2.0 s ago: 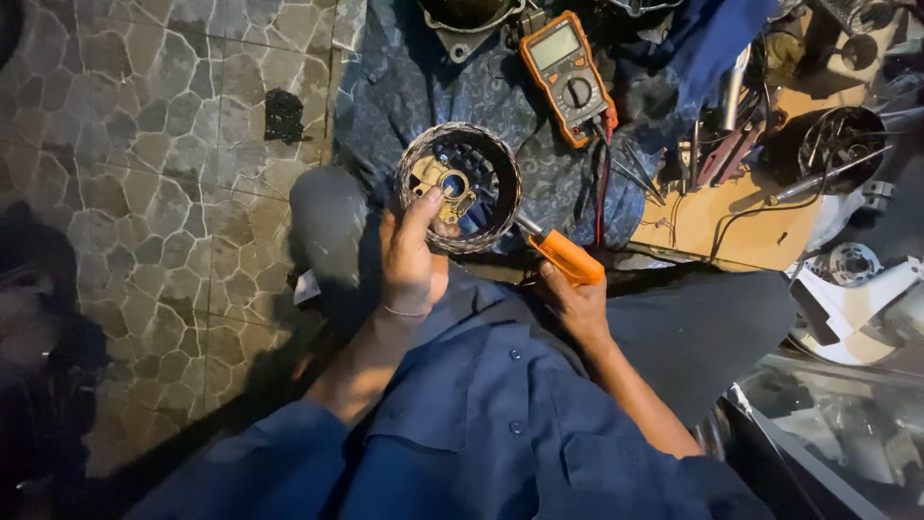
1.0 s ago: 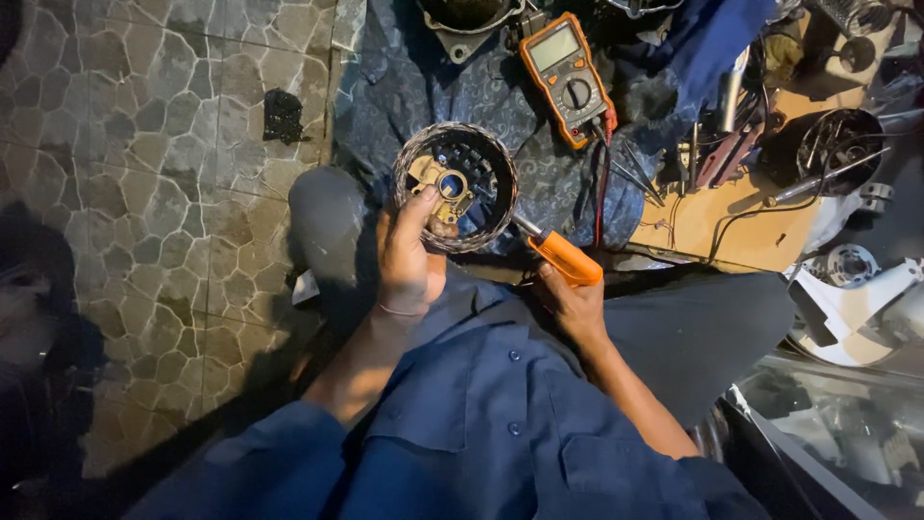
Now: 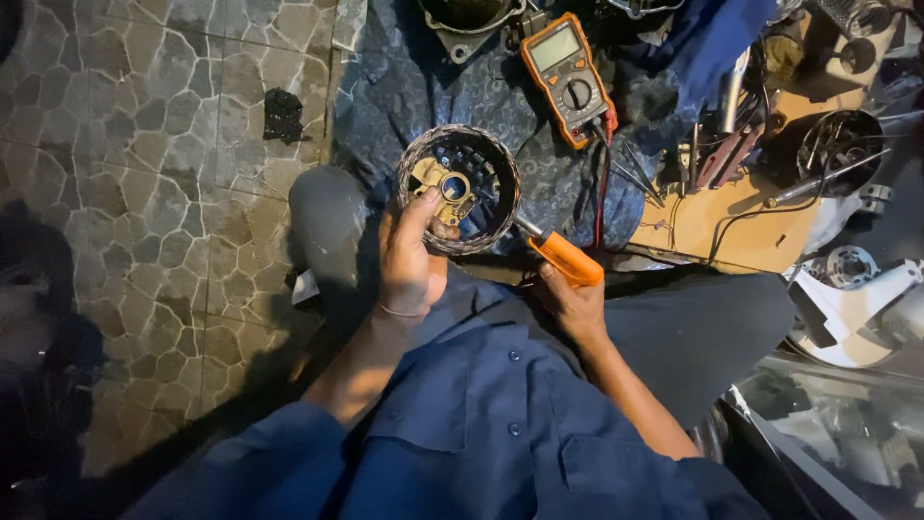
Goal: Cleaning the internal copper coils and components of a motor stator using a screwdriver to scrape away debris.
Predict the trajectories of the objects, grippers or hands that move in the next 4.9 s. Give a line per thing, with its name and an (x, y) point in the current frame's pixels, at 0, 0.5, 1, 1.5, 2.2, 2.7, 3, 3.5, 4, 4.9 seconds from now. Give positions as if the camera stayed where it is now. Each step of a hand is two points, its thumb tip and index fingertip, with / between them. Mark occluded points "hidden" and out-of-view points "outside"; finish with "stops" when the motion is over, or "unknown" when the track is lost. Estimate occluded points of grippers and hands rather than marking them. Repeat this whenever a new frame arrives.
round motor stator with copper coils and beige assembly: (459, 191) (459, 190) (458, 190) (457, 190) (444, 172) (419, 132) (419, 131) (438, 175) (462, 183) (468, 187)
orange pistol-grip soldering iron: (564, 256) (566, 258) (563, 258) (564, 259) (566, 254) (580, 255) (585, 254) (575, 260) (565, 256) (565, 256)
left hand: (433, 188)/(427, 199) (433, 189)/(427, 207) (436, 182)/(425, 194) (436, 188)/(426, 189) (455, 197)/(410, 172) (430, 170)/(377, 130) (457, 167)/(391, 134) (407, 171)/(398, 192) (450, 177)/(430, 185) (449, 184)/(431, 193)
right hand: (542, 268)/(546, 262) (543, 270)/(544, 267) (536, 271)/(540, 264) (540, 270)/(545, 262) (542, 270)/(545, 264) (554, 268)/(565, 257) (561, 270)/(570, 263) (551, 273)/(555, 269) (547, 266)/(547, 268) (544, 268)/(548, 264)

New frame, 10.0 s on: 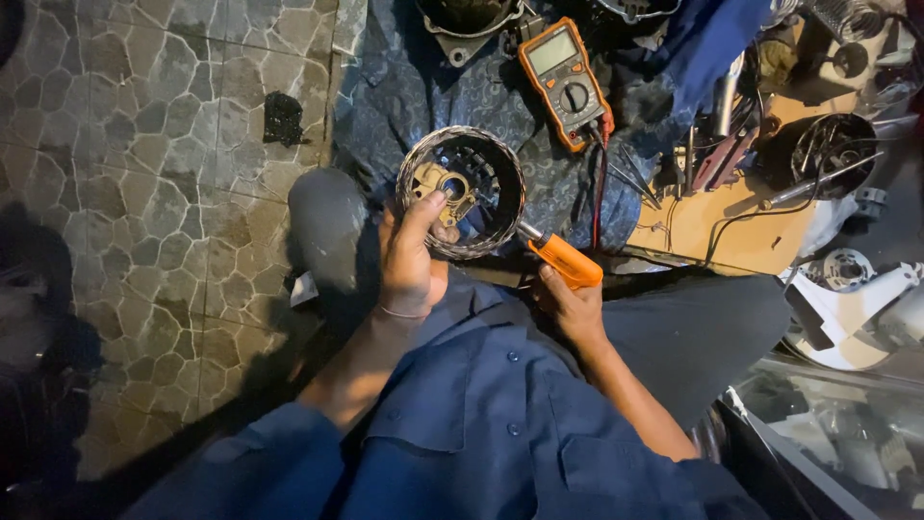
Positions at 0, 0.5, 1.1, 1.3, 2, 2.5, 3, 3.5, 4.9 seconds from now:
round motor stator with copper coils and beige assembly: (461, 192) (460, 191) (434, 136) (422, 139) (444, 179) (453, 182) (427, 185) (427, 187) (465, 191)
orange pistol-grip soldering iron: (563, 259) (563, 258) (577, 255) (575, 263) (573, 265) (569, 265) (683, 279) (632, 258) (567, 259)
left hand: (437, 193)/(423, 201) (441, 188)/(425, 199) (440, 177)/(390, 133) (446, 189)/(397, 152) (425, 174)/(407, 176) (436, 178)/(424, 181) (410, 178)/(396, 183) (408, 184)/(397, 190) (450, 188)/(437, 192)
right hand: (544, 268)/(543, 271) (543, 267)/(542, 271) (557, 267)/(561, 265) (557, 274)/(561, 273) (557, 275)/(559, 274) (551, 277)/(555, 274) (646, 288)/(656, 268) (595, 263)/(619, 254) (549, 271)/(558, 266)

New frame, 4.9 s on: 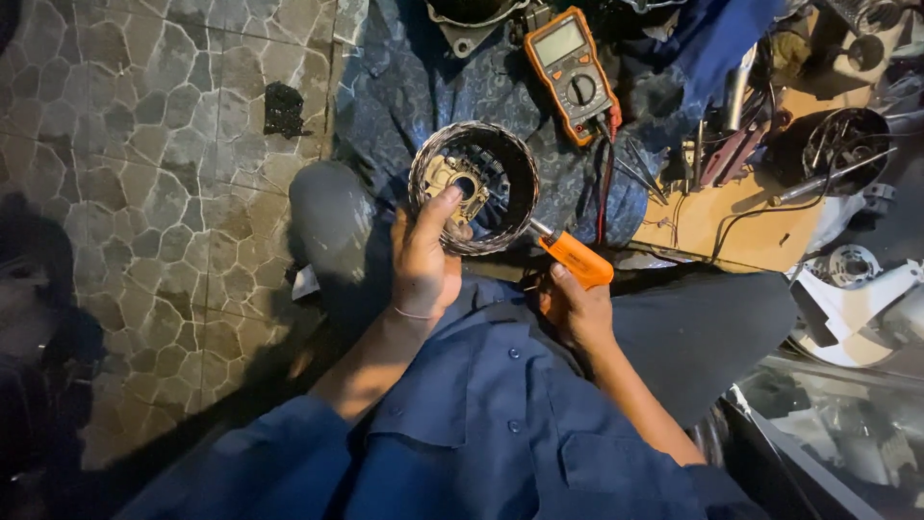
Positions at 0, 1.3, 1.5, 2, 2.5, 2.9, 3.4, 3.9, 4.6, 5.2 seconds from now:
round motor stator with copper coils and beige assembly: (474, 188) (473, 189) (472, 188) (470, 191) (469, 189) (472, 188) (470, 187) (482, 186) (491, 185) (502, 184)
left hand: (458, 185)/(444, 189) (454, 185)/(443, 189) (454, 182)/(443, 190) (454, 182)/(443, 186) (449, 183)/(437, 192) (455, 186)/(438, 195) (459, 185)/(441, 187) (480, 176)/(458, 178) (473, 167)/(435, 184) (491, 164)/(458, 193)
right hand: (556, 268)/(565, 264) (558, 268)/(569, 266) (557, 268)/(566, 265) (557, 268)/(564, 266) (547, 272)/(551, 265) (555, 267)/(555, 267) (546, 270)/(550, 271) (544, 267)/(545, 271) (543, 262)/(552, 260) (548, 271)/(557, 271)

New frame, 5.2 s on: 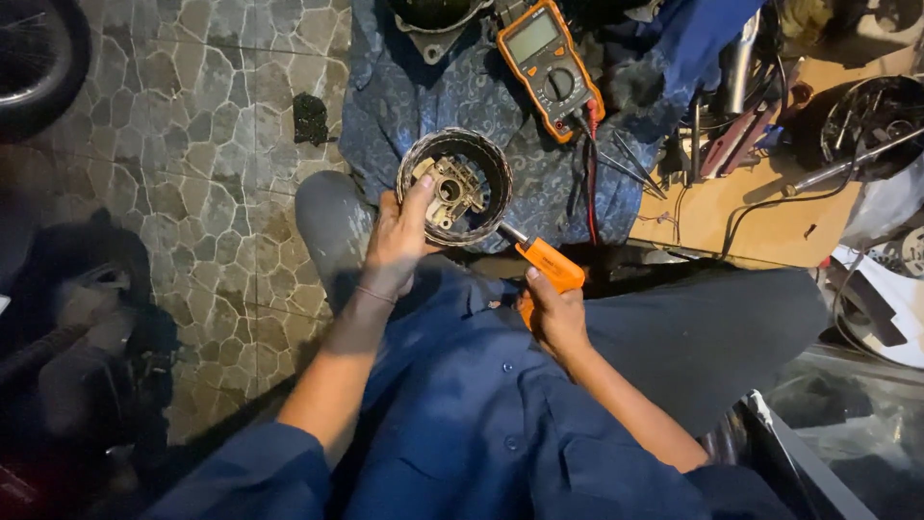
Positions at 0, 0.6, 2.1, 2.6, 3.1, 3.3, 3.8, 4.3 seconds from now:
round motor stator with copper coils and beige assembly: (455, 188) (448, 191) (443, 199) (443, 200) (446, 200) (446, 199) (425, 207) (386, 176)
orange pistol-grip soldering iron: (547, 264) (546, 264) (542, 266) (544, 267) (592, 287) (605, 285) (615, 276) (581, 274)
left hand: (430, 172)/(420, 198) (434, 181)/(424, 189) (419, 194)/(409, 193) (419, 190)/(412, 196) (425, 198)/(414, 196) (428, 196)/(418, 194) (389, 201)/(400, 195) (337, 154)/(378, 165)
right hand: (528, 268)/(542, 267) (527, 270)/(542, 267) (525, 272)/(539, 265) (526, 272)/(539, 267) (575, 291)/(587, 288) (589, 291)/(597, 289) (583, 287)/(601, 265) (563, 293)/(572, 281)

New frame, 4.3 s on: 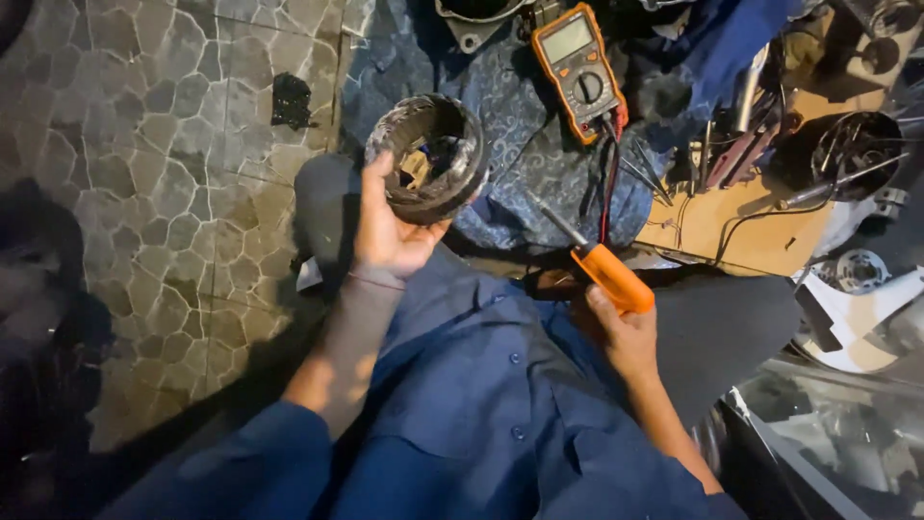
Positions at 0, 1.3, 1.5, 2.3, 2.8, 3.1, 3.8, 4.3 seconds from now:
round motor stator with copper coils and beige assembly: (429, 159) (439, 160) (439, 160) (465, 183) stops
orange pistol-grip soldering iron: (608, 273) (607, 281) (610, 283) (591, 263) (579, 263) (573, 261) (564, 252) (561, 249)
left hand: (386, 129)/(418, 147) (388, 143)/(433, 169) (384, 139)/(441, 167) (452, 193)/(430, 175) (453, 187)/(433, 176) (439, 181)/(428, 175) stops
right hand: (589, 290)/(597, 279) (599, 307)/(602, 287) (596, 308)/(600, 285) (586, 266)/(578, 264) (575, 265)/(570, 265) (571, 262)/(563, 262) (560, 253)/(557, 253) (555, 250)/(556, 250)

